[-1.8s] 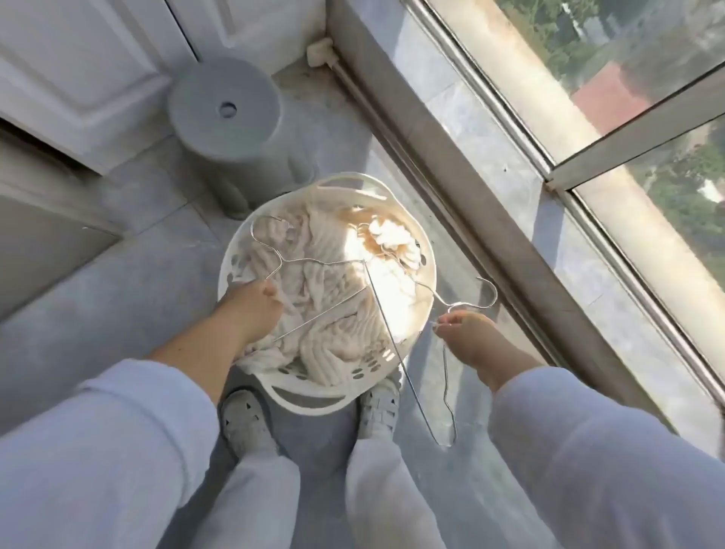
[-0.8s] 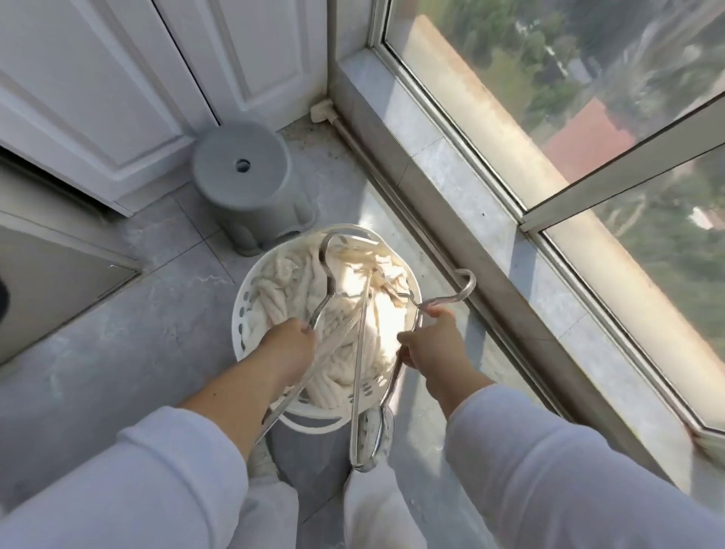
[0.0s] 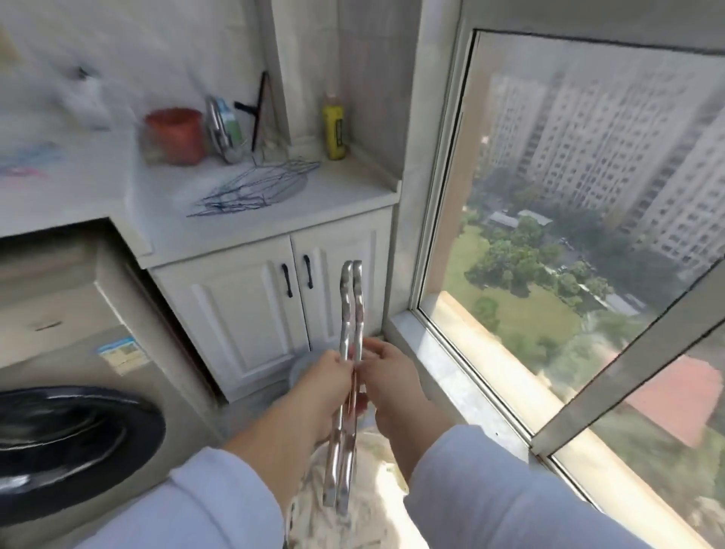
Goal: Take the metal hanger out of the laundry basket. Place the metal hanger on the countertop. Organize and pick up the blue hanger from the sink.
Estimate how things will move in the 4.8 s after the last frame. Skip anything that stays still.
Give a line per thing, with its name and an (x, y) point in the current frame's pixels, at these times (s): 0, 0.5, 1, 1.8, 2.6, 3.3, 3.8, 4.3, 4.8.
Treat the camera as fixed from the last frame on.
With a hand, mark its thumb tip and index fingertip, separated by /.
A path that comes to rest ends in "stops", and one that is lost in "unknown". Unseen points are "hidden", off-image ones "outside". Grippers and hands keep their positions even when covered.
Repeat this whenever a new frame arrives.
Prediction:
silver metal hanger: (341, 385) (279, 336) (87, 289) (82, 168) (92, 168) (93, 142) stops
silver metal hanger: (353, 391) (287, 340) (80, 291) (83, 167) (92, 168) (95, 142) stops
bunch of dark blue wire hangers: (255, 188) (255, 188) (255, 188) (255, 188) (255, 188) (255, 188) (255, 188) (241, 186) (245, 168)
left hand: (354, 367)/(358, 370) (279, 305)/(291, 312) outside/(10, 243) (15, 171)/(27, 171) (70, 165)/(70, 160) (156, 127)/(161, 126) (213, 142)/(213, 145) (214, 150)/(215, 154) (241, 131)/(236, 131)
right hand: (351, 369)/(349, 345) (289, 291)/(300, 267) (22, 176)/(7, 174) (42, 135)/(41, 141) (60, 127)/(66, 136) (209, 122)/(210, 132) (263, 154)/(269, 140) (273, 160)/(272, 161) (265, 145)/(267, 154)

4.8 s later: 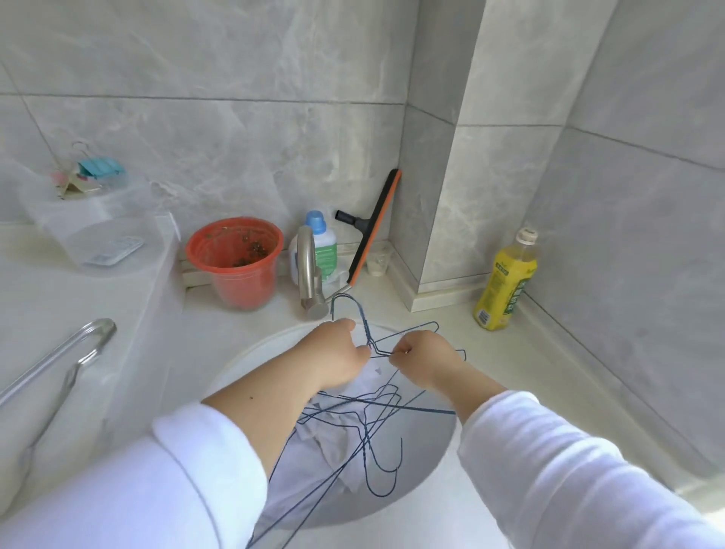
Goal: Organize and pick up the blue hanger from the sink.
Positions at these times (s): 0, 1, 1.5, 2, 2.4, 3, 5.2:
bunch of dark blue wire hangers: (357, 402) (295, 452) (298, 438) (289, 434) (273, 456) (262, 490) (168, 482)
left hand: (367, 343)/(351, 320) (306, 307)/(332, 319) (278, 342)/(306, 341) (265, 303)/(292, 308) (277, 260)/(303, 265) (293, 314)/(316, 296) (203, 310)/(218, 313)
right hand: (402, 355)/(401, 366) (412, 377)/(405, 382) (361, 462)/(358, 461) (401, 397)/(387, 362) (429, 330)/(424, 338) (336, 300)/(318, 303) (331, 413)/(320, 415)

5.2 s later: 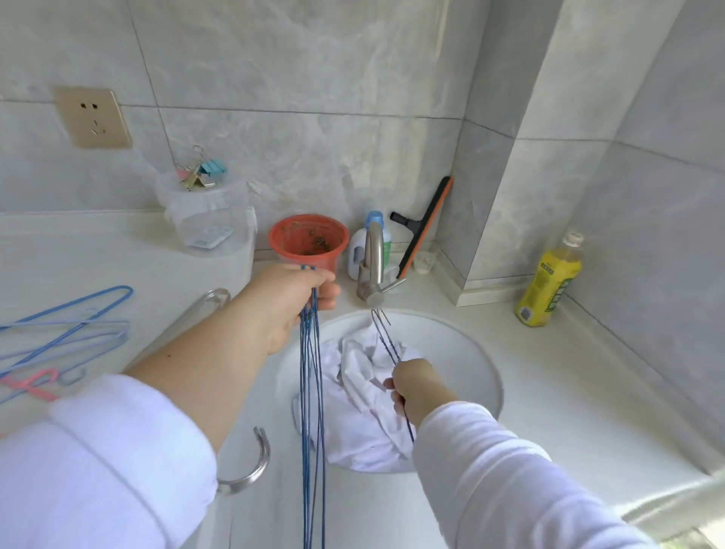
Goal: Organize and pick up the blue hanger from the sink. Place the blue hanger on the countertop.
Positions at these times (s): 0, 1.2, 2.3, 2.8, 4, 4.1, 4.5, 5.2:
bunch of dark blue wire hangers: (313, 396) hidden (37, 302) hidden hidden hidden hidden hidden
left hand: (322, 277)/(336, 280) (445, 190)/(456, 195) outside outside (25, 515)/(81, 474) (33, 514)/(17, 535) (30, 531)/(20, 540) outside
right hand: (399, 379)/(394, 378) (404, 290)/(437, 251) (115, 182)/(110, 179) outside/(35, 237) (155, 373)/(130, 390) (142, 378)/(136, 393) (85, 403)/(115, 417) outside

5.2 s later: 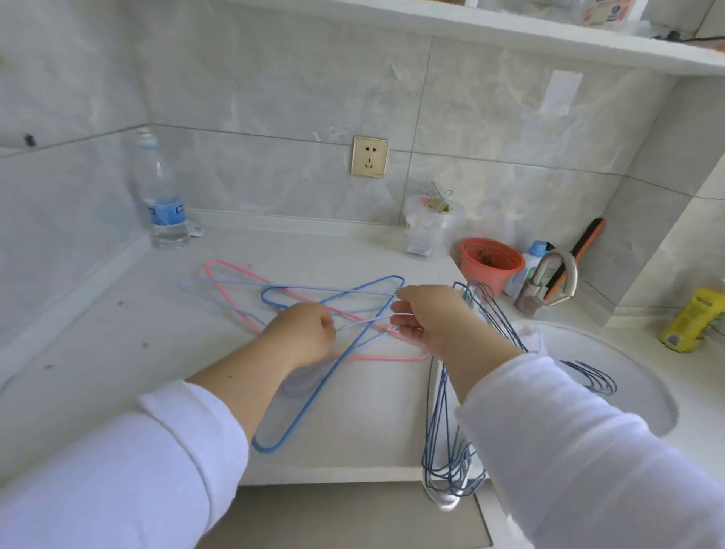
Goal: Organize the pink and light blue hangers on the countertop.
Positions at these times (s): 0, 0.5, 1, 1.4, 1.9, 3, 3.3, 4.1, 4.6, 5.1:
pink plastic hanger: (300, 323) (300, 323) (300, 323) (300, 323) (300, 323) (300, 323) (300, 323) (314, 290) (261, 294) (273, 303)
bright blue plastic hanger: (323, 345) (323, 345) (307, 348) (292, 310) (240, 266) (345, 286) (338, 294) (342, 280) (303, 282) (285, 303)
pale blue plastic hanger: (334, 334) (315, 322) (330, 279) (330, 222) (391, 232) (361, 313) (354, 323) (357, 310) (324, 314) (314, 333)
left hand: (325, 322)/(330, 335) (246, 338)/(253, 343) (279, 340)/(272, 339) (252, 295)/(261, 303) (210, 246)/(221, 258) (244, 320)/(237, 330) (251, 347)/(248, 349) (267, 236)/(274, 249) (287, 157)/(297, 183) (288, 145)/(309, 161)
right hand: (399, 296)/(399, 300) (306, 338)/(292, 337) (322, 273)/(309, 264) (342, 188)/(323, 181) (409, 120)/(405, 162) (380, 174)/(372, 190) (365, 189)/(362, 206) (373, 173)/(363, 182) (309, 178)/(320, 201) (294, 180)/(309, 206)

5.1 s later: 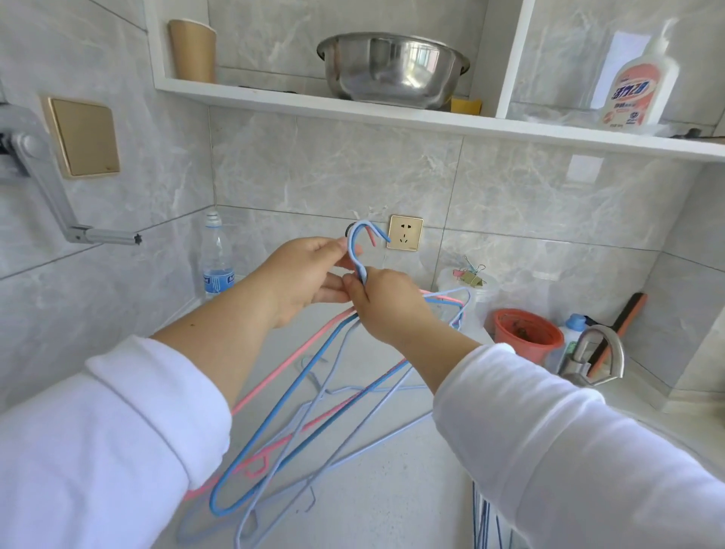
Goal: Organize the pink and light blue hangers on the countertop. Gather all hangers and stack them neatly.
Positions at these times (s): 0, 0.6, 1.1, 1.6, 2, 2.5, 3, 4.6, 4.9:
bunch of dark blue wire hangers: (485, 523) (485, 523) (485, 523) (485, 523) (485, 523) (485, 523) (485, 523) (535, 481) (573, 459)
pink plastic hanger: (317, 379) (338, 404) (322, 373) (312, 364) (328, 355) (304, 360) (336, 363) (445, 386) (405, 385)
bright blue plastic hanger: (334, 385) (361, 404) (341, 379) (326, 365) (336, 349) (326, 354) (338, 358) (436, 384) (402, 383)
pale blue plastic hanger: (351, 408) (378, 415) (357, 393) (338, 380) (348, 360) (332, 357) (343, 365) (441, 389) (408, 388)
pale blue plastic hanger: (317, 441) (318, 427) (318, 350) (313, 339) (322, 343) (322, 352) (342, 360) (471, 391) (419, 388)
left hand: (347, 242)/(364, 255) (280, 429)/(266, 439) (299, 339)/(304, 348) (303, 332)/(316, 337) (325, 327)/(326, 302) (320, 318)/(312, 326) (337, 310)/(330, 325) (430, 354)/(431, 364) (402, 339)/(402, 346)
right hand: (349, 270)/(360, 292) (369, 295)/(391, 318) (353, 292)/(367, 317) (339, 272)/(343, 277) (335, 269)/(342, 278) (359, 328)/(350, 302) (430, 331)/(420, 295) (639, 392)/(632, 383) (578, 295)/(591, 299)

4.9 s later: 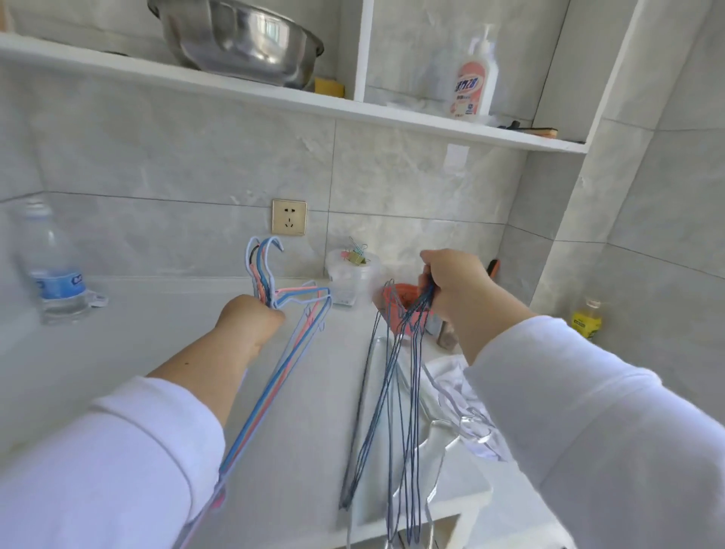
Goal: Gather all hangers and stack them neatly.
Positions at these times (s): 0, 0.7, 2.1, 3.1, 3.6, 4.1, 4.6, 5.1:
silver metal hanger: (402, 436) (402, 436) (402, 436) (389, 446) (384, 447) (376, 422) (261, 414) (200, 426)
silver metal hanger: (413, 441) (413, 441) (413, 441) (415, 438) (388, 448) (379, 423) (272, 413) (210, 426)
bunch of dark blue wire hangers: (399, 396) (270, 412) (222, 407) (321, 415) (308, 413) (294, 405) (232, 407) (180, 412)
pink plastic hanger: (266, 362) (198, 406) (199, 408) (296, 416) (289, 414) (277, 408) (219, 414) (161, 428)
bright blue plastic hanger: (272, 362) (207, 404) (210, 411) (302, 417) (296, 416) (286, 409) (227, 414) (172, 427)
pale blue plastic hanger: (278, 366) (215, 407) (216, 413) (306, 418) (299, 416) (289, 410) (232, 414) (178, 429)
pale blue plastic hanger: (262, 360) (194, 406) (197, 408) (287, 414) (280, 412) (271, 407) (217, 408) (165, 422)
left hand: (270, 319)/(268, 326) (239, 340)/(233, 345) (259, 354)/(260, 353) (340, 355)/(341, 350) (328, 350)/(325, 345) (312, 347)/(312, 343) (262, 349)/(263, 344) (232, 340)/(236, 343)
right hand: (421, 259)/(427, 261) (302, 273)/(297, 270) (291, 267)/(290, 250) (450, 423)/(445, 429) (409, 439)/(409, 438) (374, 375)/(377, 376) (257, 358)/(254, 351) (205, 367)/(211, 344)

